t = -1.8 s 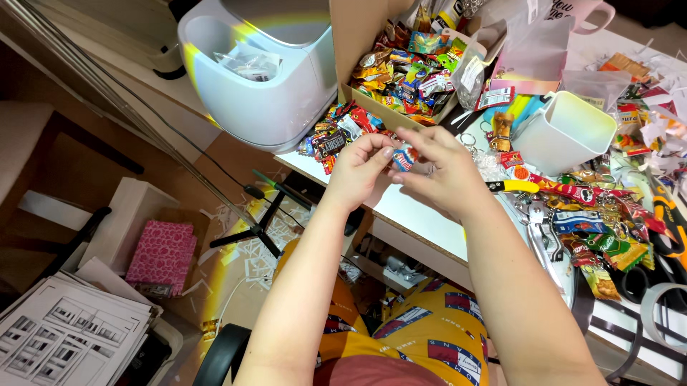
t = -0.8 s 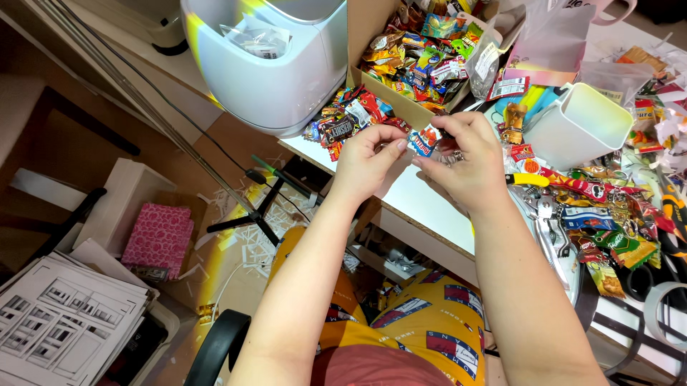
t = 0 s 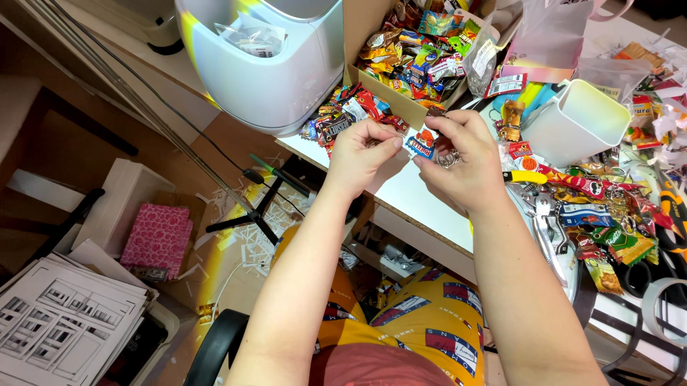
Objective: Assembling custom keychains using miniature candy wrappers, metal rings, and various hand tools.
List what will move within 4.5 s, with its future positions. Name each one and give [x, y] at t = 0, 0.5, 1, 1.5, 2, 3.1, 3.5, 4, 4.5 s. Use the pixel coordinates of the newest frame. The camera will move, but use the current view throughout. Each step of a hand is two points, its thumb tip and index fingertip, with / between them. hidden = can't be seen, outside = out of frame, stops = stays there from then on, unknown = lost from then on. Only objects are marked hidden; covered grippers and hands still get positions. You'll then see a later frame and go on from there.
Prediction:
blue, white and brown mini candy wrapper: [424, 142] [426, 142] [425, 141] [421, 141] [420, 142] hidden hidden [413, 154] [414, 163]
metal key ring with chain: hidden hidden hidden [378, 141] [382, 132] [393, 150] [392, 147] hidden hidden
left hand: [399, 141]/[394, 136] [402, 144]/[396, 138] [404, 147]/[399, 140] [401, 142]/[396, 137] [400, 139]/[394, 118] [412, 158]/[405, 127] [409, 148]/[413, 136] [407, 145]/[412, 142] [408, 148]/[415, 144]
right hand: [418, 155]/[429, 119] [422, 154]/[432, 118] [420, 153]/[431, 117] [417, 153]/[430, 120] [415, 152]/[429, 122] [415, 145]/[412, 141] [418, 141]/[414, 138] [421, 147]/[418, 143] [415, 152]/[412, 154]

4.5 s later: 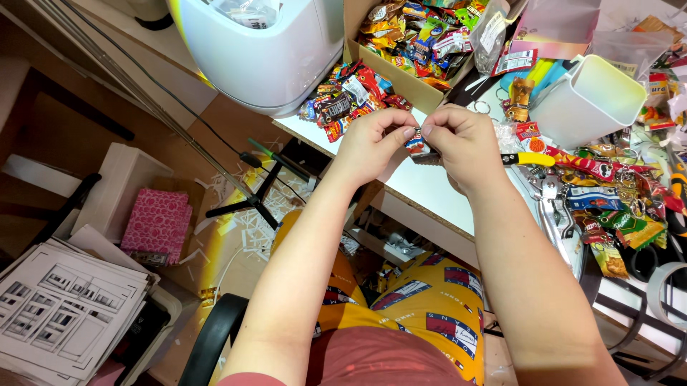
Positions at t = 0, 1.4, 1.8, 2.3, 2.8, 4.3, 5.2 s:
blue, white and brown mini candy wrapper: [416, 144] [414, 135] [409, 135] [411, 129] [406, 203] [398, 243] [385, 267]
yellow-handled black pliers: [511, 159] [511, 159] [511, 159] [511, 159] [511, 159] [502, 255] [430, 279]
left hand: [411, 129]/[418, 124] [408, 121]/[416, 116] [408, 118]/[416, 115] [397, 112]/[406, 106] [387, 190]/[396, 183] [378, 234]/[386, 227] [406, 263]/[403, 255]
right hand: [418, 132]/[415, 134] [423, 121]/[421, 118] [419, 124]/[417, 120] [487, 95]/[485, 87] [460, 212]/[499, 148] [490, 236]/[501, 227] [411, 252]/[433, 262]

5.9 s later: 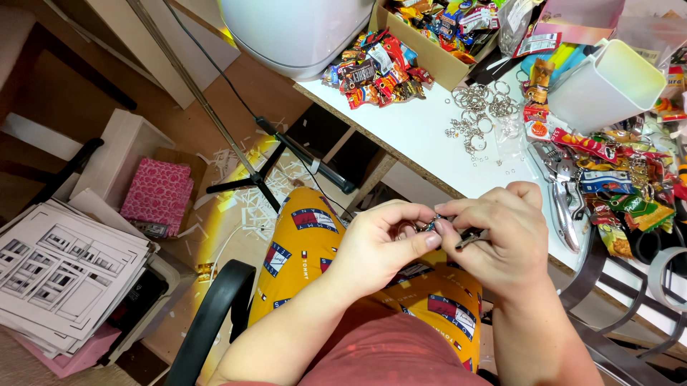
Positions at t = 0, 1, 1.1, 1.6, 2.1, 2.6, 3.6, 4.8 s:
blue, white and brown mini candy wrapper: [421, 228] [425, 247] [426, 252] [417, 252] [418, 256] [420, 256] [413, 226] [399, 227]
yellow-handled black pliers: [464, 238] [473, 262] [465, 262] [449, 262] [452, 274] [453, 276] [448, 260] [512, 281]
metal key ring with chain: [404, 228] [391, 234] [392, 236] [388, 234] [389, 240] [391, 241] hidden hidden
left hand: [439, 238]/[436, 222] [420, 234]/[427, 232] [423, 238]/[429, 233] [416, 236]/[422, 235] [417, 241]/[421, 240] [418, 241]/[423, 239] [403, 210]/[408, 209] [392, 211]/[394, 208]
right hand: [438, 213]/[453, 225] [440, 245]/[436, 233] [438, 242]/[432, 230] [430, 236]/[424, 233] [429, 241]/[423, 238] [430, 239]/[427, 247] [442, 232]/[467, 187] [484, 291]/[475, 279]

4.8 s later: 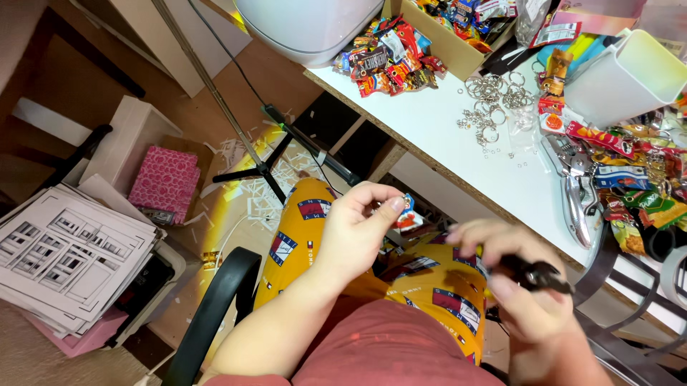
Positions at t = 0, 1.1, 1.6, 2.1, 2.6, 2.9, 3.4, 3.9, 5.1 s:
blue, white and brown mini candy wrapper: [408, 218] [414, 248] [415, 248] [417, 258] [415, 259] [415, 263] [418, 270] [422, 267] [422, 266]
yellow-handled black pliers: [524, 272] [436, 236] [440, 238] [441, 244] [438, 247] [439, 250] [443, 257] stops
metal key ring with chain: hidden hidden [386, 228] [388, 233] [386, 235] [387, 237] [394, 240] [398, 239] hidden
left hand: [401, 201]/[403, 198] [414, 230]/[420, 229] [418, 229]/[422, 230] [420, 235]/[424, 236] [415, 238]/[423, 236] [417, 242]/[423, 242] [427, 247]/[428, 249] [430, 247]/[433, 247] [429, 244]/[433, 247]
right hand: [495, 281]/[485, 270] [434, 240]/[451, 224] [436, 242]/[454, 220] [445, 256]/[451, 232] [438, 257]/[442, 227] [439, 262]/[449, 242] [441, 266]/[463, 256] [443, 263]/[464, 250] [446, 262]/[462, 251]

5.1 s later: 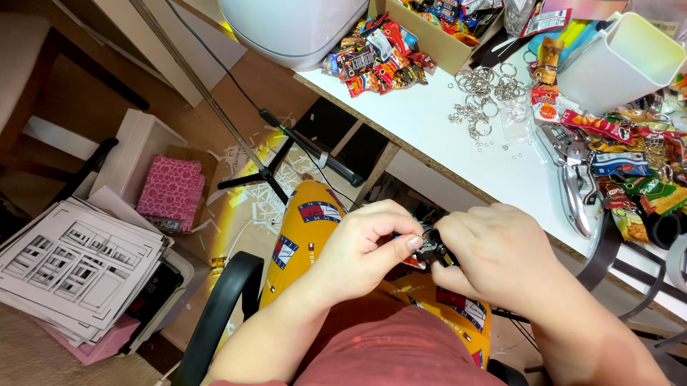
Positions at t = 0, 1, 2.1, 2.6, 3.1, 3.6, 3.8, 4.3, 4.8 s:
blue, white and brown mini candy wrapper: [413, 262] [411, 263] [413, 232] [420, 247] [425, 254] [421, 252] [419, 251] [422, 258] [413, 257]
yellow-handled black pliers: [438, 250] [435, 252] [457, 294] [463, 284] [471, 283] [458, 281] [456, 280] [449, 278] [429, 272]
left hand: [419, 239]/[424, 241] [417, 241]/[420, 243] [407, 222]/[414, 217] [413, 240]/[417, 232] [417, 248]/[421, 234] [407, 242]/[417, 226] [410, 246]/[418, 228] [411, 252]/[419, 242] [409, 241]/[419, 239]
right hand: [441, 257]/[457, 245] [439, 256]/[459, 250] [443, 303]/[416, 245] [448, 295]/[423, 255] [456, 292]/[427, 261] [441, 290]/[423, 259] [439, 290]/[422, 259] [430, 287]/[426, 266] [406, 281]/[418, 265]

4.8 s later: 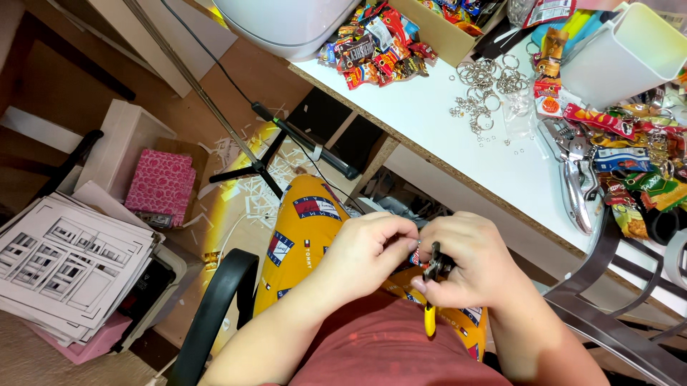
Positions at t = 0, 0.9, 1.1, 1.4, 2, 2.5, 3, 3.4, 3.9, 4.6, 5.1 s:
blue, white and brown mini candy wrapper: [416, 255] [407, 194] [410, 191] [424, 199] [430, 212] [431, 214] [428, 219] [429, 218] [428, 217] [436, 208] [429, 215]
yellow-handled black pliers: [435, 272] [488, 139] [485, 134] stops
metal key ring with chain: [384, 234] [378, 222] [381, 221] [388, 232] hidden hidden hidden hidden hidden hidden hidden
left hand: [412, 239]/[422, 237] [379, 202]/[378, 192] [382, 201]/[381, 193] [395, 207]/[396, 201] [401, 216]/[398, 198] [401, 219]/[395, 201] [402, 221]/[395, 203] [402, 219]/[397, 203] [401, 217]/[397, 208] [401, 219]/[395, 208] [407, 233]/[403, 210]
right hand: [411, 281]/[422, 264] [467, 142]/[491, 106] [468, 150]/[483, 126] [421, 210]/[439, 162] [428, 224]/[447, 180] [431, 224]/[449, 182] [429, 229]/[447, 191] [431, 227]/[448, 192] [431, 225]/[446, 194] [439, 220]/[472, 184] [413, 236]/[409, 231]

